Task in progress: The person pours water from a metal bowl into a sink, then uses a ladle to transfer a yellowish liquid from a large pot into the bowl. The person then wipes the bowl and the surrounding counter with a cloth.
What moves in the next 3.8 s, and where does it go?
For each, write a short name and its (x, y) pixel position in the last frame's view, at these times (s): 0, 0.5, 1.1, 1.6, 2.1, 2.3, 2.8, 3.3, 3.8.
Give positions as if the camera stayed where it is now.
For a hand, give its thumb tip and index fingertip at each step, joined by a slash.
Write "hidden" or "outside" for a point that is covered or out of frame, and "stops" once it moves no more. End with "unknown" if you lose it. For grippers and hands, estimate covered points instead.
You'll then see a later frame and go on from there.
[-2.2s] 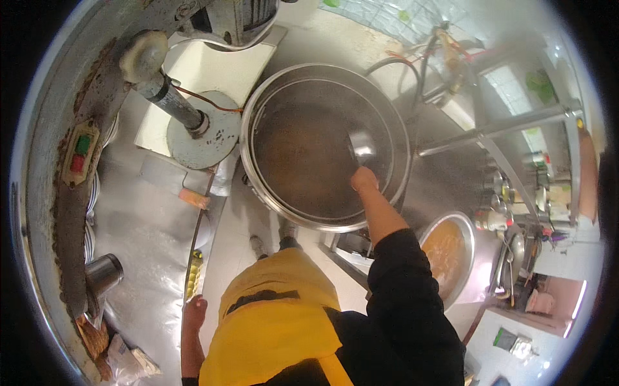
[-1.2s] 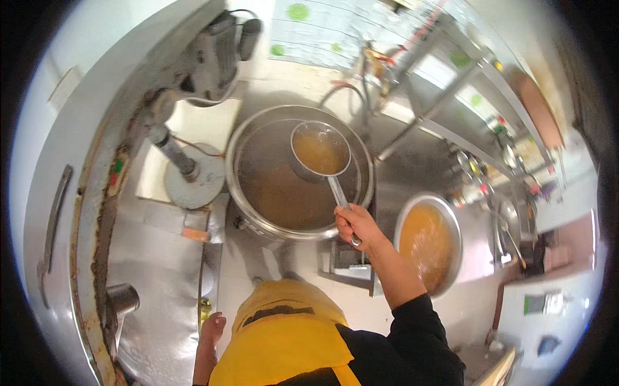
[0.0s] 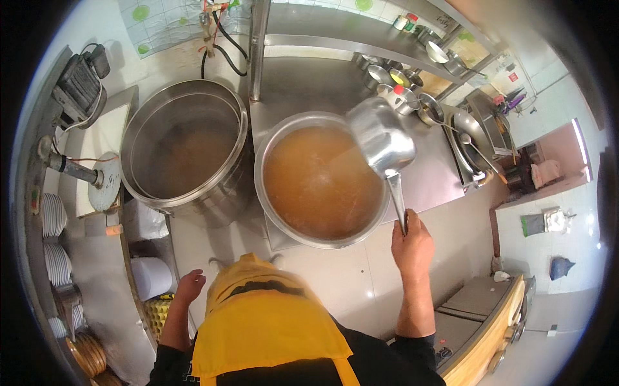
steel ladle: (382, 140) (370, 122) (304, 9) (301, 11) (301, 11) (301, 11) (301, 11) hidden hidden
large steel bowl: (322, 180) (322, 180) (322, 180) (319, 181) (334, 189) (367, 202) (462, 247) (503, 242) (519, 212)
left hand: (203, 278)/(199, 271) (210, 270)/(205, 264) (220, 219)/(220, 216) (267, 138)/(273, 147) (271, 139)/(277, 146) (293, 149)/(296, 155) (429, 196)/(427, 198) (492, 203)/(490, 207) (510, 184)/(509, 187)
right hand: (399, 225)/(407, 213) (382, 205)/(383, 212) (328, 19)/(313, 27) (383, 226)/(388, 228) (385, 228)/(377, 230) (409, 232)/(402, 232) (476, 273)/(471, 272) (509, 275)/(505, 275) (527, 236)/(524, 235)

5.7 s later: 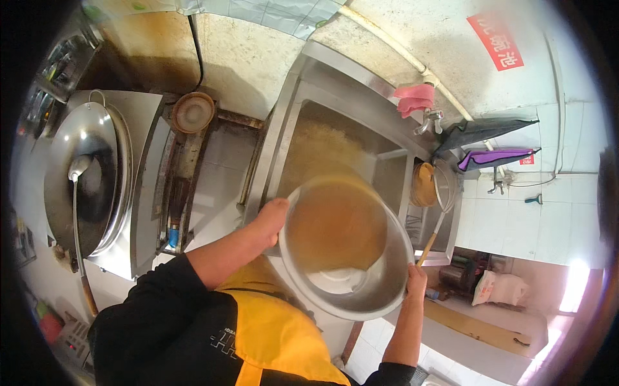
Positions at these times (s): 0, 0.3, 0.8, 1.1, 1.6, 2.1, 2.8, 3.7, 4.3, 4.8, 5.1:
large steel bowl: (346, 248) (364, 245) (389, 223) (389, 212) (385, 239) (207, 309) (55, 296) hidden hidden hidden hidden
left hand: (286, 201)/(293, 202) (298, 212)/(305, 216) (310, 222)/(318, 225) (326, 231)/(332, 234) (324, 217)/(328, 213) (145, 333)/(136, 306) unknown
right hand: (410, 264)/(405, 265) (435, 249)/(431, 248) (471, 172)/(461, 168) (459, 126)/(453, 130) (472, 229)/(471, 215) (372, 255)/(370, 232) (54, 271)/(56, 264) unknown

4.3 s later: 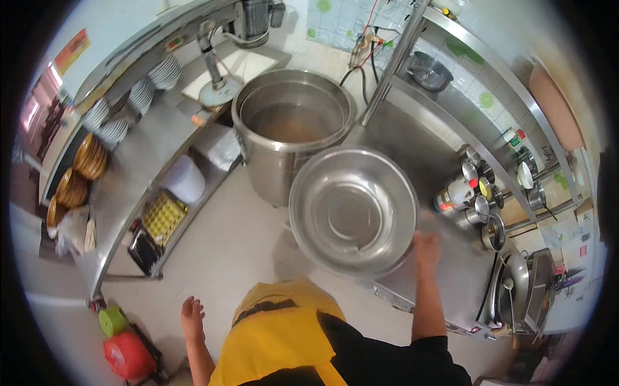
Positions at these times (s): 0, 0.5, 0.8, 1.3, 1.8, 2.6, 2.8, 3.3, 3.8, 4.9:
steel ladle: (429, 72) (430, 71) (429, 75) (311, 138) (321, 139) (287, 100) (296, 89) (346, 124) (360, 225) (355, 109)
large steel bowl: (353, 212) (370, 210) stops
left hand: (196, 302)/(192, 297) (172, 226)/(173, 224) (167, 208)/(168, 207) (166, 188)/(168, 190) (150, 239)/(151, 241) (164, 198)/(165, 199) (171, 182)/(173, 183) (188, 172)/(192, 172) (191, 169)/(195, 168) (183, 175)/(187, 175)
right hand: (417, 231)/(426, 228) (430, 73)/(426, 77) (417, 104)/(410, 103) (295, 150)/(294, 151) (295, 152)/(297, 157) (279, 127)/(281, 133) (284, 121)/(285, 127) (307, 173)/(303, 184) (329, 258)/(322, 264) (332, 157)/(337, 163)

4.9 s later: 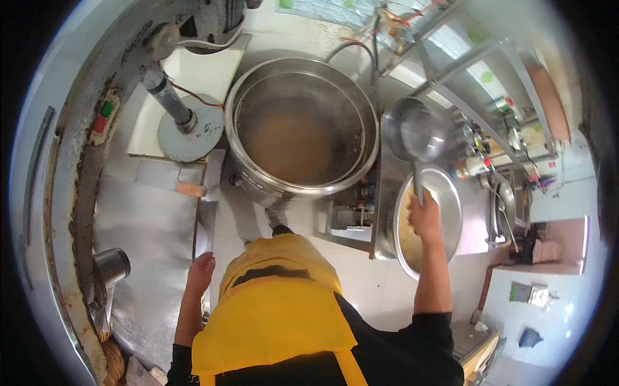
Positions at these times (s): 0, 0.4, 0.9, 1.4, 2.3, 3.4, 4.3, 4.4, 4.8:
steel ladle: (414, 132) (326, 157) (268, 154) (290, 108) (391, 121) (464, 236) (337, 146) (332, 162) (319, 128)
left hand: (213, 261)/(212, 255) (207, 283)/(205, 281) (230, 310)/(229, 309) (236, 334)/(230, 331) (213, 274)/(212, 268) (226, 261)/(225, 255) (209, 283)/(206, 279) (213, 296)/(210, 294) (237, 331)/(231, 327)
right hand: (412, 196)/(412, 196) (335, 173)/(336, 178) (276, 171)/(277, 173) (286, 134)/(286, 139) (388, 177)/(387, 183) (443, 281)/(450, 277) (321, 174)/(318, 172) (311, 183)/(307, 184) (286, 152)/(291, 159)

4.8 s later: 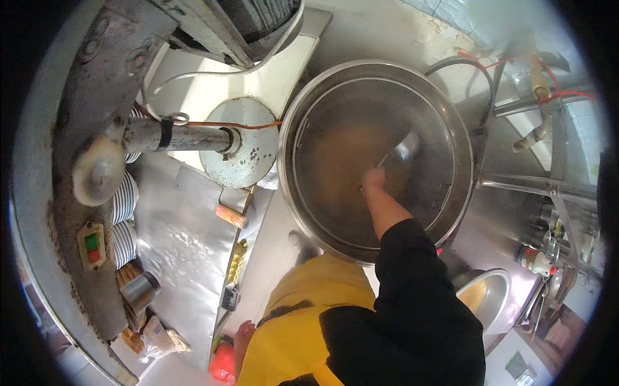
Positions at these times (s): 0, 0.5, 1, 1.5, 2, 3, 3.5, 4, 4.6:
steel ladle: (402, 149) (347, 131) (422, 178) (485, 323) (478, 345) (414, 188) (404, 145) (339, 133) (456, 227)
left hand: (253, 329)/(249, 323) (245, 310)/(243, 305) (244, 288)/(243, 282) (250, 276)/(250, 267) (258, 273)/(258, 263) (240, 288)/(240, 281) (249, 323)/(248, 319) (244, 307)/(244, 303) (243, 281)/(244, 274)
right hand: (357, 168)/(361, 175) (345, 169)/(346, 179) (405, 241)/(406, 251) (442, 352)/(435, 359) (437, 364)/(434, 366) (391, 204)/(389, 203) (367, 166)/(369, 170) (348, 175)/(349, 182) (433, 290)/(427, 284)

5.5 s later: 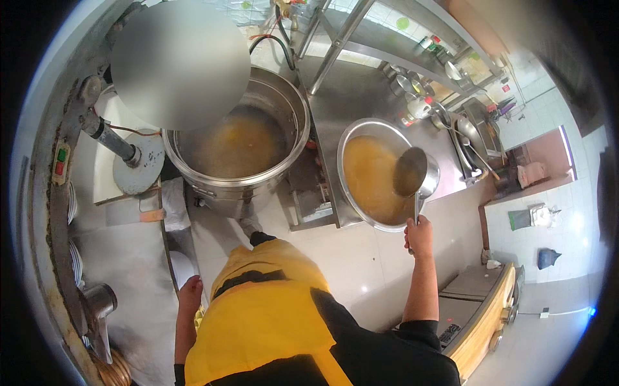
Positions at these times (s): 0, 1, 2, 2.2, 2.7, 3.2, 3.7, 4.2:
steel ladle: (417, 174) (273, 149) (202, 137) (215, 118) (348, 116) (410, 170) (407, 142) (272, 134)
left hand: (200, 283)/(198, 277) (203, 306)/(201, 305) (216, 314)/(213, 312) (211, 309)/(210, 307) (204, 285)/(201, 281) (210, 275)/(207, 269) (214, 281)/(212, 277) (208, 298)/(206, 296)
right hand: (408, 220)/(409, 224) (256, 158)/(255, 159) (228, 155)/(229, 159) (250, 143)/(247, 148) (375, 171)/(364, 172) (413, 217)/(412, 222) (415, 201)/(422, 188) (268, 154)/(267, 156)

